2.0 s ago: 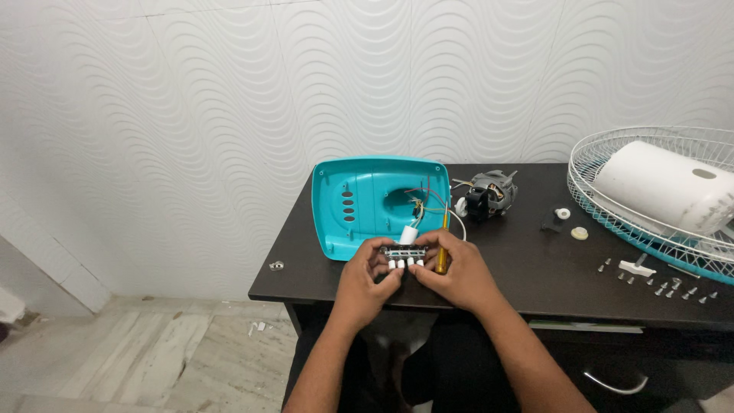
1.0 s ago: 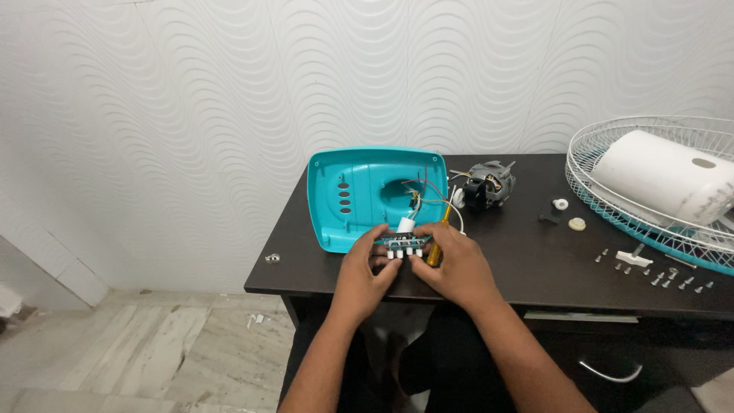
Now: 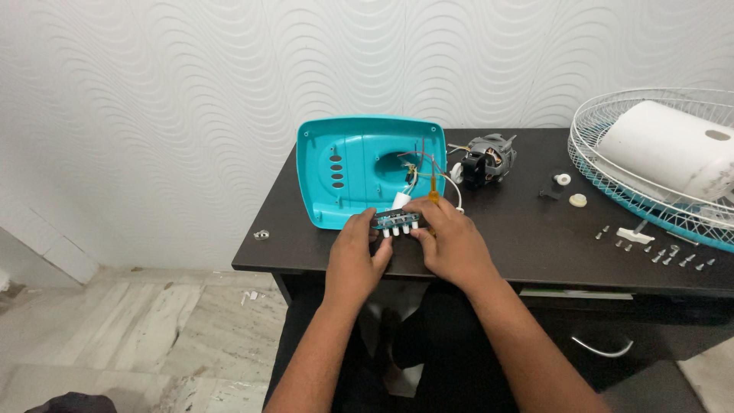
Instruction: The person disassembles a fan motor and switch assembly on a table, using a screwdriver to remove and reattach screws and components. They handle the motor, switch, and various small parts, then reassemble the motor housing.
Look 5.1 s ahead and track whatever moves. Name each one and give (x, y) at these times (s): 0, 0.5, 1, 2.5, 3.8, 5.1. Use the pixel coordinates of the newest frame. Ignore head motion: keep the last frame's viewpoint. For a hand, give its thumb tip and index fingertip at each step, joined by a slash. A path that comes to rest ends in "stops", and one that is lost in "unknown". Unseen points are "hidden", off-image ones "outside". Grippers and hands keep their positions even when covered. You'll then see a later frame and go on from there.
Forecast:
right hand: (415, 233)/(408, 208) (402, 239)/(406, 211) (414, 240)/(402, 208) (411, 242)/(408, 213) (410, 240)/(403, 213) (401, 245)/(403, 214)

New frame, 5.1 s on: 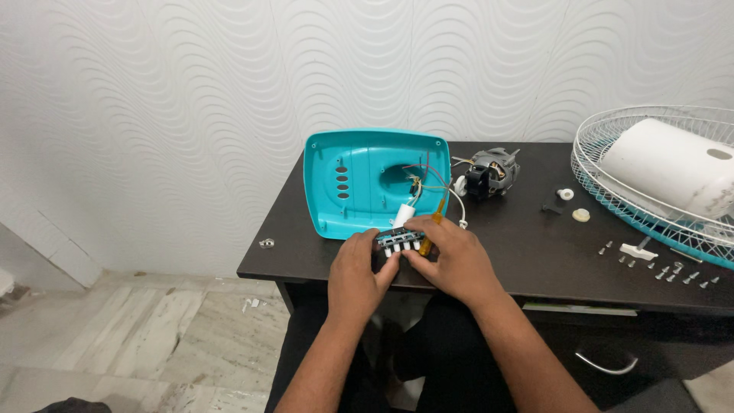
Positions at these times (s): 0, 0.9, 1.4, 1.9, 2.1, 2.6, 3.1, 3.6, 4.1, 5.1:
push-button switch assembly: (400, 240) (401, 239) (402, 233) (396, 232) (394, 231) (394, 234) (397, 236) (432, 214) (480, 196) (495, 207)
yellow-handled screwdriver: (436, 218) (434, 216) (436, 214) (437, 215) (436, 214) (436, 217) (436, 217) (491, 211) (532, 215) (543, 216)
left hand: (396, 256)/(376, 231) (389, 258)/(375, 227) (391, 255)/(375, 229) (389, 257)/(374, 225) (391, 257)/(373, 228) (391, 256)/(373, 228) (395, 259)/(372, 222) (392, 252)/(374, 219) (394, 257)/(387, 238) (395, 262)/(389, 246)
right hand: (407, 256)/(409, 225) (417, 256)/(408, 221) (418, 251)/(409, 215) (413, 251)/(411, 223) (412, 247)/(409, 219) (405, 255)/(408, 220) (405, 257)/(410, 228) (438, 230)/(462, 216) (483, 204)/(506, 206) (492, 220)/(534, 195)

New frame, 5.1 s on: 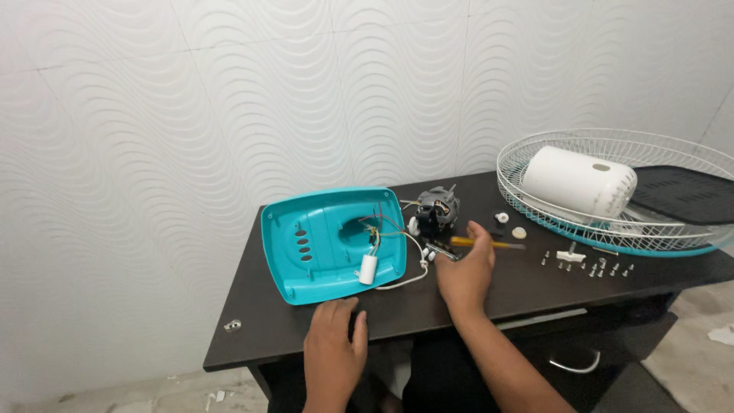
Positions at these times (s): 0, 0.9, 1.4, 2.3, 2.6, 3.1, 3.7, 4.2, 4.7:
yellow-handled screwdriver: (482, 243) (418, 258) (431, 261) (404, 259) (401, 262) (398, 265) (410, 265) (410, 267) (430, 248)
teal fan base: (334, 243) (323, 245) (315, 248) (327, 218) (325, 215) (337, 218) (359, 221) (357, 223) (352, 212)
left hand: (362, 315)/(353, 300) (279, 291)/(263, 280) (254, 287)/(234, 277) (274, 260)/(234, 202) (271, 245)/(229, 192) (295, 261)/(296, 242) (305, 251)/(299, 249) (339, 281)/(316, 258) (315, 263)/(273, 235)
right hand: (441, 255)/(470, 226) (404, 247)/(409, 248) (399, 256)/(411, 261) (377, 270)/(397, 253) (377, 277)/(391, 268) (378, 262)/(384, 262) (398, 259)/(410, 255) (417, 248)/(407, 261) (461, 229)/(431, 236)

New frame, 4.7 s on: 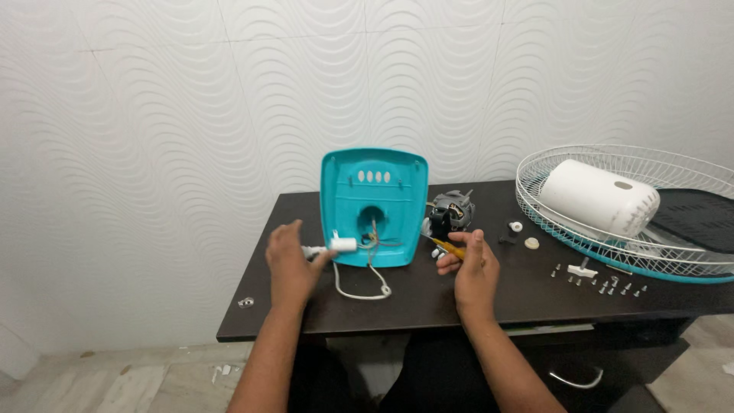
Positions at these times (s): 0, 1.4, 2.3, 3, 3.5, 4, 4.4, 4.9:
yellow-handled screwdriver: (448, 248) (477, 252) (461, 245) (464, 242) (483, 232) (452, 185) (447, 194) (449, 192)
teal fan base: (374, 206) (349, 202) (352, 195) (349, 195) (343, 191) (339, 191) stops
grey fan motor: (451, 215) (451, 215) (451, 215) (451, 215) (451, 215) (441, 210) (437, 215) (434, 214)
left hand: (334, 253)/(296, 222) (340, 249)/(318, 229) (321, 255)/(328, 247) (331, 258)/(327, 244) (340, 260)/(323, 238) (343, 260)/(319, 238) stops
right hand: (481, 232)/(450, 237) (469, 239)/(473, 239) (458, 246)/(450, 236) (451, 246)/(460, 234) (460, 245)/(485, 225) (421, 210)/(458, 178) (415, 224)/(450, 189) (415, 224)/(453, 186)

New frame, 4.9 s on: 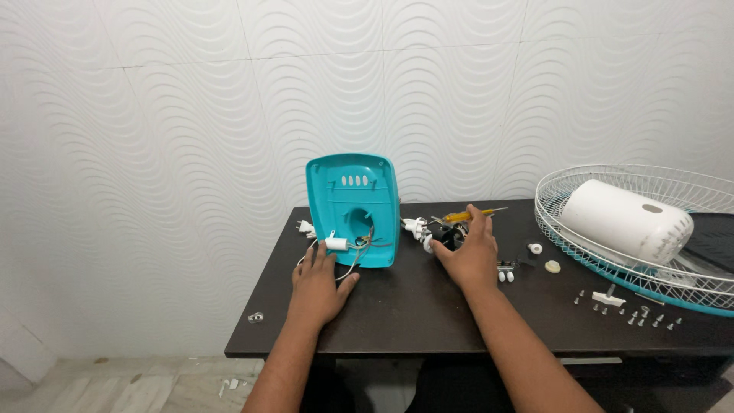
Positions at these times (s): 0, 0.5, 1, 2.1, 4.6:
yellow-handled screwdriver: (468, 215) (468, 214) (459, 221) (486, 259) (483, 298)
grey fan motor: (452, 235) (448, 235) (443, 247) (425, 261) (425, 261)
left hand: (355, 277)/(331, 254) (359, 271)/(328, 233) (359, 259)/(336, 216) (348, 225)/(338, 211) unknown
right hand: (432, 246)/(473, 208) (429, 249)/(474, 206) (420, 262)/(463, 210) (486, 257)/(475, 261) (543, 256)/(546, 247)

